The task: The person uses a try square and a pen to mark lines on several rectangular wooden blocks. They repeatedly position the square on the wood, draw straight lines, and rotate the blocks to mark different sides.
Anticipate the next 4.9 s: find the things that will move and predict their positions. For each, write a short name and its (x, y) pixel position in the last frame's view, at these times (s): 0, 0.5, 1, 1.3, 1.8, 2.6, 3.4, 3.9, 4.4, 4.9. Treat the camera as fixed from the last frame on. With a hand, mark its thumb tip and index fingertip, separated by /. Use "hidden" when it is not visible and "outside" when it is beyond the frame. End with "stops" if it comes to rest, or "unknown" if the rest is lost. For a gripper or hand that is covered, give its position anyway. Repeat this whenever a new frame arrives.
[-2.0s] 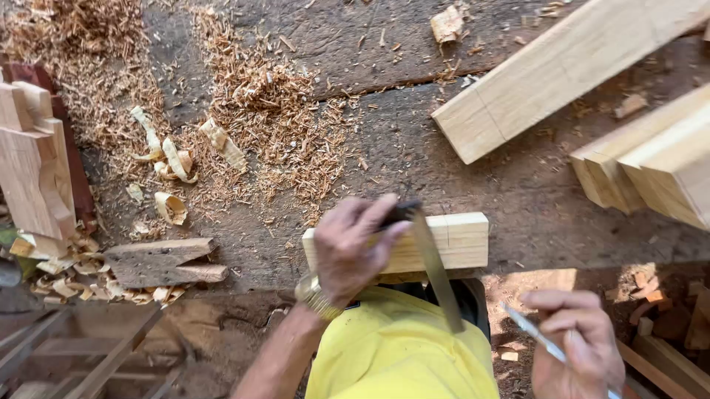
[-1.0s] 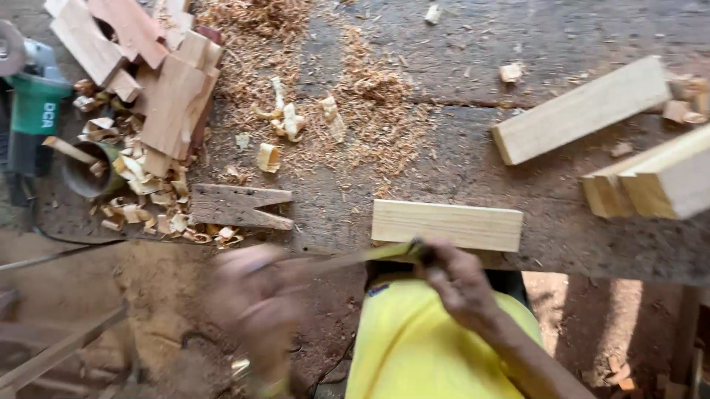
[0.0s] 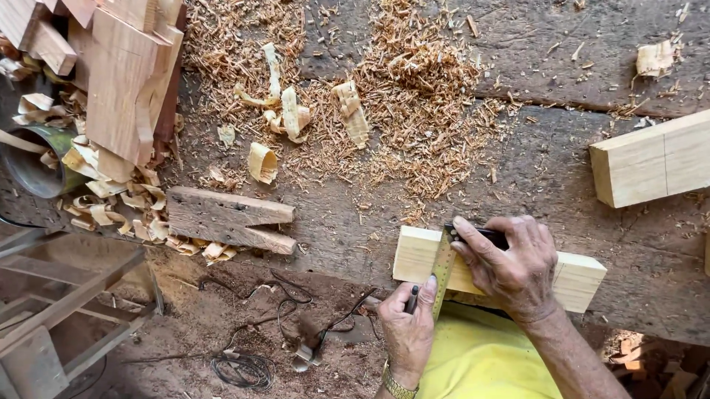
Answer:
try square with black handle: (444, 264) (442, 262) (440, 272) (441, 274) (444, 273) (589, 294) (658, 331) (659, 350) (648, 322) (668, 331)
ballpoint pen: (412, 299) (411, 298) (367, 330) (411, 300) (424, 296) (417, 247) (671, 157) (508, 226) (423, 229) (432, 245)
pale rectangular wooden block: (499, 269) (499, 269) (499, 269) (499, 269) (499, 269) (489, 263) (369, 78) stops
tan rectangular wooden block: (660, 161) (660, 161) (660, 161) (660, 161) (660, 161) (660, 161) outside (560, 209) (504, 223) (503, 235)
left hand: (434, 281)/(429, 308) (433, 281)/(426, 311) (371, 301)/(395, 306) (417, 299)/(424, 270) (426, 288)/(435, 267) (467, 284)/(486, 223) outside (534, 280)/(511, 218) (461, 255)/(476, 227) (481, 252)/(467, 247)
right hand: (459, 238)/(458, 220) (457, 239)/(458, 219) (449, 249)/(460, 219) (447, 255)/(461, 220) (449, 253)/(462, 218) (670, 291)/(666, 282) (640, 367)/(625, 355) (658, 389)/(640, 373) (661, 375)/(641, 359) (677, 393)/(657, 375)

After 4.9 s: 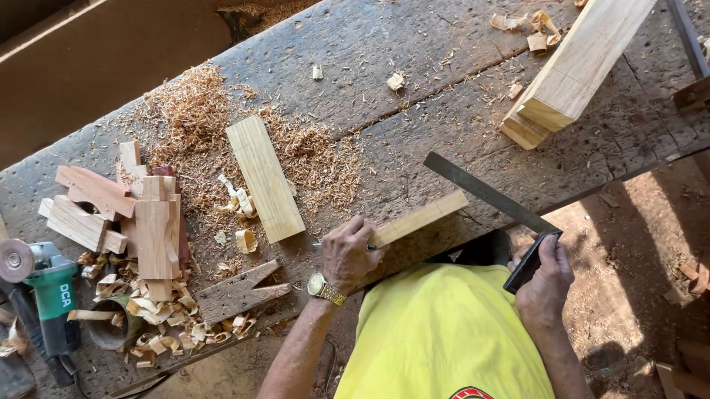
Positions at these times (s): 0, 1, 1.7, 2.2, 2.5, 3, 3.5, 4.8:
try square with black handle: (510, 206) (531, 207) (527, 190) (499, 189) (492, 196) (522, 196) (474, 184) (406, 213)
ballpoint pen: (346, 246) (351, 222) (376, 206) (370, 209) (366, 206) (371, 213) (366, 262) hidden
tan rectangular wooden block: (405, 225) (393, 194) (401, 172) (398, 171) (391, 175) (370, 190) (380, 242) (390, 213)
left hand: (379, 234)/(367, 235) (404, 229)/(370, 197) (409, 207)/(370, 193) (399, 206)/(361, 191) (393, 205)/(354, 196) (366, 204)/(352, 194) (380, 238)/(383, 237) (415, 260)/(431, 234)
right hand: (552, 237)/(538, 237) (565, 251)/(573, 245) (544, 240)/(557, 231) (506, 235)/(516, 222) (508, 245)/(524, 228) (561, 254)/(584, 233) (526, 213)/(524, 189) (516, 211)/(509, 209)

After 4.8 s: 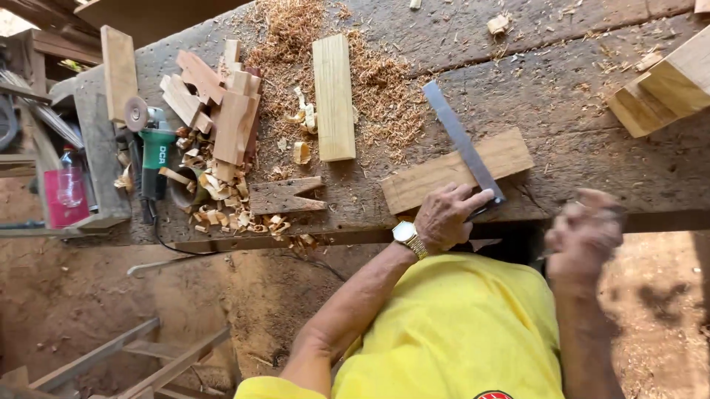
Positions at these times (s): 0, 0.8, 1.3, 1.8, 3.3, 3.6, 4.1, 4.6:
try square with black handle: (474, 162) (480, 151) (483, 149) (480, 144) (456, 164) (414, 188) (392, 216) (374, 206)
ballpoint pen: hidden (489, 243) (489, 243) hidden (566, 223) (441, 253) (417, 262) (399, 269)
tan rectangular wooden block: (456, 171) (441, 186) stops
left hand: (464, 212)/(491, 191) (470, 208)/(491, 167) (471, 207)/(493, 162) (469, 205)/(491, 162) (446, 206)/(453, 198) (420, 228)/(415, 227) (371, 263)/(381, 264) (390, 239)/(396, 240)
right hand: (598, 194)/(591, 189) (494, 194)/(489, 194) (495, 190)/(489, 191) (494, 187)/(487, 189) (549, 204)/(527, 225) (434, 255)/(426, 221) (431, 269)/(419, 247) (418, 239)/(407, 228)

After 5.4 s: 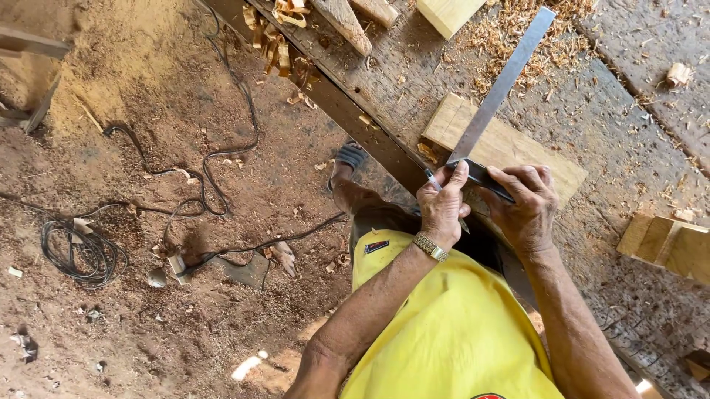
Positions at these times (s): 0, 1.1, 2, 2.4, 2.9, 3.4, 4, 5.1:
try square with black handle: (481, 119) (483, 121) (491, 119) (491, 115) (501, 116) (490, 118) (569, 180) (708, 250)
ballpoint pen: (439, 191) (440, 191) (443, 168) (448, 162) (466, 169) (457, 168) (462, 120) (544, 143)
tan rectangular wooden block: (504, 153) (504, 153) (504, 153) (504, 153) (504, 153) (504, 153) (505, 164) (599, 189)
left hand: (465, 164)/(464, 168) (467, 164)/(465, 170) (449, 149)/(461, 163) (454, 143)/(461, 158) (486, 152)/(476, 162) (475, 144)/(475, 157) (454, 154)/(482, 107) (535, 173)/(543, 151)
right hand: (478, 185)/(488, 170) (480, 185)/(489, 160) (483, 198)/(470, 160) (483, 199)/(468, 159) (481, 194)/(470, 159) (480, 198)/(468, 163) (555, 221)/(567, 209) outside/(671, 249)

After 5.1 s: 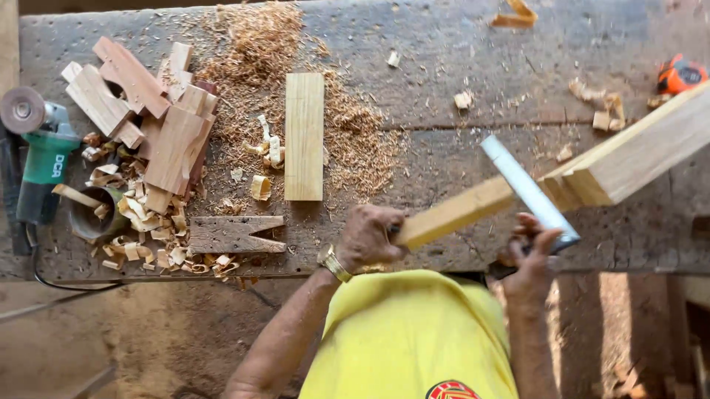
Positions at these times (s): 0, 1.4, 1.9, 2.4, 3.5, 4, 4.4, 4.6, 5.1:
try square with black handle: (538, 205) (491, 195) (375, 214) stops
ballpoint pen: (392, 228) (497, 267) (581, 271) (503, 254) (485, 241) stops
tan rectangular wooden block: (457, 213) (407, 212) stops
left hand: (405, 247)/(395, 234) (510, 261)/(491, 221) (434, 214)/(436, 190) (425, 215)/(426, 205) stops
right hand: (564, 227)/(525, 218) (487, 263)/(486, 266) (584, 265)/(565, 275) (482, 238)/(481, 233) (463, 223)/(468, 224) stops

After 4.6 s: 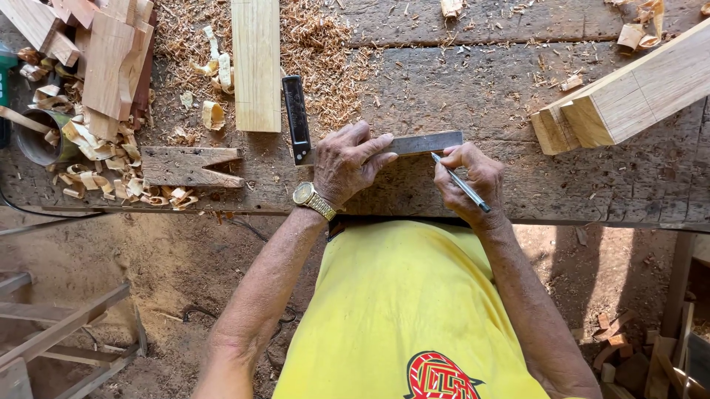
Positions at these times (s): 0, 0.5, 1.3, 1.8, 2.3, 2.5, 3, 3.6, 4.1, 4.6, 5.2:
try square with black handle: (338, 152) (336, 152) (416, 129) (424, 106) (422, 106) (418, 101) (413, 107) (414, 103) (343, 165) (265, 221) hidden
ballpoint pen: (460, 182) (457, 183) (460, 185) (459, 170) (456, 163) (475, 179) (450, 170) (493, 201) (356, 216) (330, 255) (412, 148)
left hand: (392, 153)/(390, 140) (393, 154)/(389, 141) (444, 163)/(410, 100) (401, 182)/(432, 147) (397, 176)/(426, 145) (393, 173)/(421, 149) (389, 178)/(415, 153) (384, 168)/(415, 148) (328, 187)/(325, 182) (275, 258)/(262, 228) (193, 167)/(224, 169)
right hand: (440, 161)/(444, 162) (439, 162)/(442, 162) (424, 174)/(426, 178) (427, 154)/(433, 164) (425, 150)/(432, 160) (473, 158)/(456, 165) (443, 159)/(437, 145) (469, 188)/(453, 191) (340, 219)/(328, 179) (317, 271)/(303, 248) (420, 153)/(397, 134)

